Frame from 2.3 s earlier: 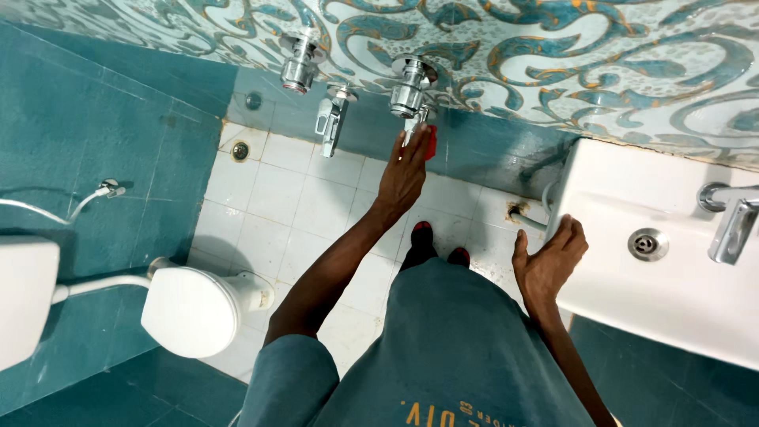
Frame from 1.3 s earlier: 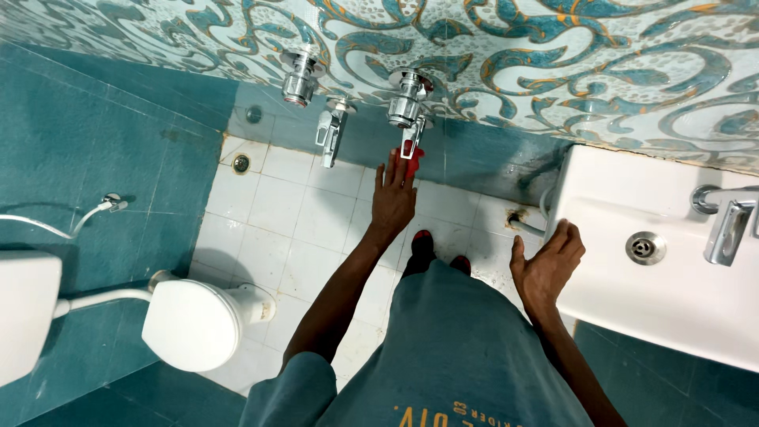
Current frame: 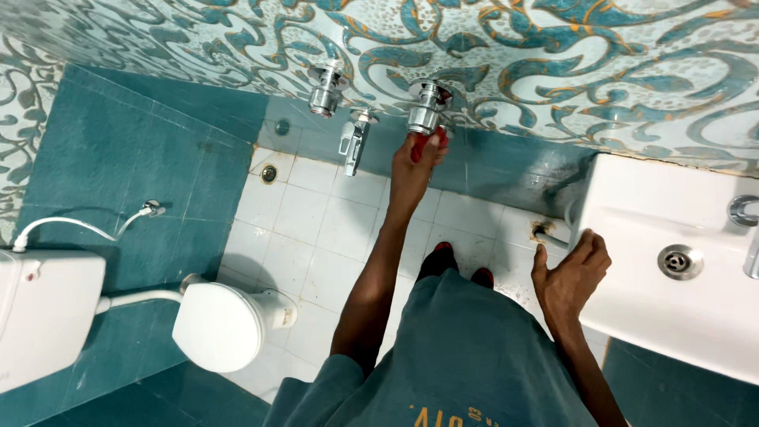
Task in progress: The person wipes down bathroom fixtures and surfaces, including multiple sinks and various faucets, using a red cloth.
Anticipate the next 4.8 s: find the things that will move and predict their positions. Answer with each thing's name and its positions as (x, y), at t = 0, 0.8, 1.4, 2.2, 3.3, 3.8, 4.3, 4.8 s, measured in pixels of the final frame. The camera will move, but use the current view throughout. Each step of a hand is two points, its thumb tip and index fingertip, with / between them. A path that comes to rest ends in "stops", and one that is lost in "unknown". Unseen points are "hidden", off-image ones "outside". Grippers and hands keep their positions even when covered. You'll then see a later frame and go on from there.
red cloth: (425, 144) (320, 85) (339, 127) (357, 142) (423, 135) (407, 171) (444, 160) (431, 167)
left hand: (435, 137)/(437, 133) (341, 88)/(332, 106) (307, 117)/(350, 117) (358, 161)/(359, 139) (421, 149)/(431, 135) (421, 198)/(415, 163) (445, 186)/(450, 161) (429, 190)/(431, 171)
right hand: (539, 247)/(587, 231) (547, 248)/(587, 231) (548, 247)/(585, 232) (552, 245)/(581, 235) (551, 236)/(583, 230) stops

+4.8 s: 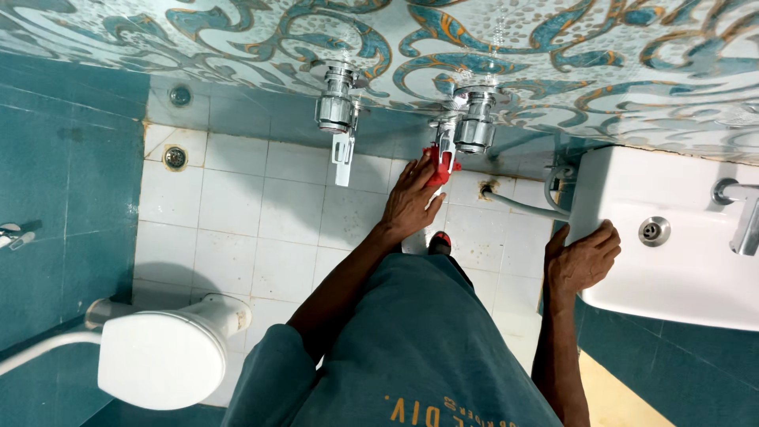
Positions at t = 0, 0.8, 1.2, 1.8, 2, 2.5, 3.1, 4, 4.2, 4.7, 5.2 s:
red cloth: (441, 167) (441, 192) (379, 140) (472, 170) (475, 178) (493, 222) (519, 132) (432, 174) (408, 219) (409, 231) (413, 233)
left hand: (441, 194)/(441, 172) (439, 231)/(444, 202) (389, 192)/(396, 151) (477, 217)/(483, 158) (476, 239)/(486, 186) (473, 262)/(488, 230) (508, 137)/(527, 139) (410, 183)/(438, 174) (399, 219)/(425, 187) (397, 200)/(403, 179) (396, 199)/(403, 180)
right hand: (567, 228)/(606, 225) (493, 255)/(543, 229) (334, 249)/(365, 225) (353, 246)/(373, 232) (355, 239)/(372, 212) (354, 233)/(374, 223) (350, 233)/(377, 215) (377, 233)/(396, 217) (399, 231)/(437, 212) (427, 237)/(424, 226) (424, 244)/(426, 232)

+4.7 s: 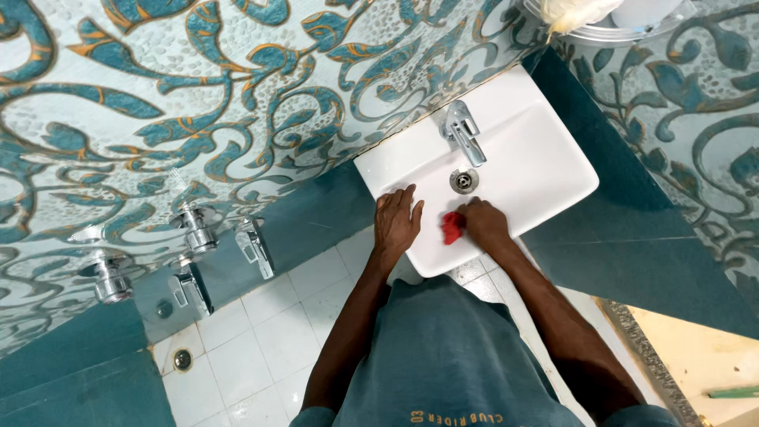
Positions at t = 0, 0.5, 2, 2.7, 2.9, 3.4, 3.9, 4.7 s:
red cloth: (452, 227) (455, 225) (550, 181) (484, 88) (525, 82) (536, 173) (424, 126) (423, 189)
left hand: (420, 202)/(413, 185) (419, 202)/(414, 186) (420, 203)/(416, 195) (418, 201)/(418, 195) (416, 200)/(416, 193) (415, 199)/(417, 193) (406, 200)/(382, 174) (410, 227)/(394, 193)
right hand: (469, 220)/(460, 214) (471, 226)/(465, 217) (562, 194)/(562, 182) (483, 106)/(475, 93) (529, 101)/(520, 83) (548, 192)/(539, 180) (420, 147)/(424, 124) (424, 197)/(426, 191)

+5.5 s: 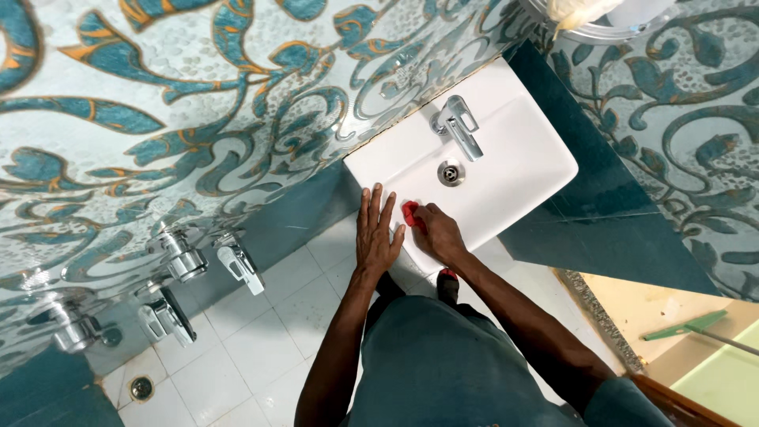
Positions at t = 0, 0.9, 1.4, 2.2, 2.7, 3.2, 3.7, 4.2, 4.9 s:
red cloth: (412, 215) (447, 243) (537, 183) (528, 343) (579, 371) (634, 400) (677, 404) (678, 397) (696, 402)
left hand: (401, 224)/(391, 192) (425, 235)/(412, 220) (423, 231)/(411, 219) (470, 351)/(454, 326) outside outside outside outside outside
right hand: (418, 226)/(418, 214) (464, 246)/(454, 240) (541, 203)/(538, 191) (538, 346)/(532, 334) (592, 386)/(586, 379) (645, 404)/(633, 390) (689, 406)/(672, 388) (689, 398)/(673, 384) (714, 410)/(697, 394)

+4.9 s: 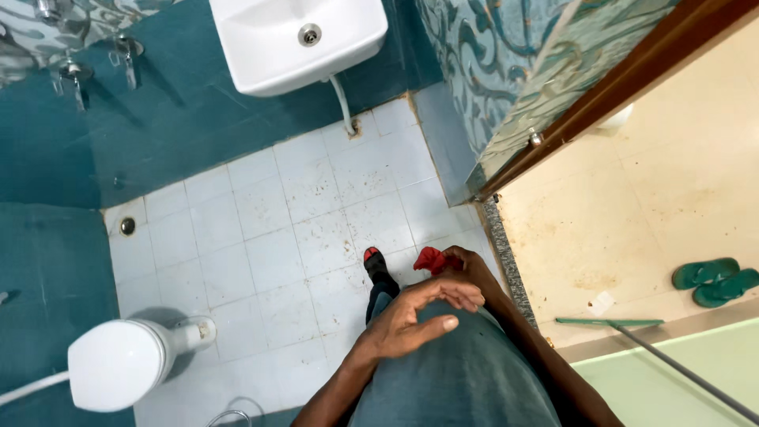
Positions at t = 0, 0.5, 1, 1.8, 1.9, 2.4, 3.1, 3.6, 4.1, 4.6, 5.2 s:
red cloth: (432, 260) (426, 259) (418, 256) (416, 254) (421, 251) (430, 261) (303, 108) outside outside outside outside
left hand: (457, 323)/(475, 289) (422, 261)/(408, 235) (400, 257)/(400, 254) (386, 239)/(392, 235) (388, 240)/(391, 235) (422, 250)/(430, 244) (286, 107)/(288, 88) outside outside outside outside
right hand: (441, 268)/(439, 257) (439, 246)/(432, 247) (431, 255)/(430, 251) (439, 247)/(426, 244) (451, 239)/(435, 235) (434, 256)/(423, 243) (433, 215)/(430, 212) (401, 176)/(400, 175) (373, 148)/(376, 153) (364, 75)/(365, 78) (335, 25)/(337, 23)

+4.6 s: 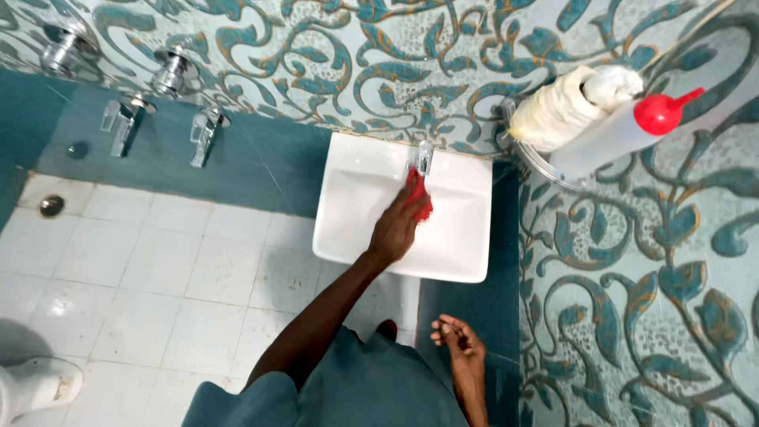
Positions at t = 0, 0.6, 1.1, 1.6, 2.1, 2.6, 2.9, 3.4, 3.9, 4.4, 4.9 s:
red cloth: (419, 196) (423, 167) (388, 167) (423, 164) (196, 106) (176, 74) (164, 118) (204, 121) (382, 140) (414, 185) (428, 181)
left hand: (413, 216)/(427, 196) (416, 188)/(413, 150) (383, 176)/(391, 151) (419, 163)/(428, 158) (200, 119)/(191, 91) (164, 68)/(172, 79) (157, 116)/(162, 107) (201, 139)/(200, 110) (374, 159)/(385, 129) (406, 208)/(424, 186) (421, 200)/(434, 185)
right hand: (444, 324)/(440, 317) (437, 256)/(437, 251) (440, 257)/(437, 256) (441, 262)/(438, 260) (442, 262)/(441, 267) (445, 262)/(443, 268) (445, 263)/(443, 270) (441, 257)/(438, 257) stops

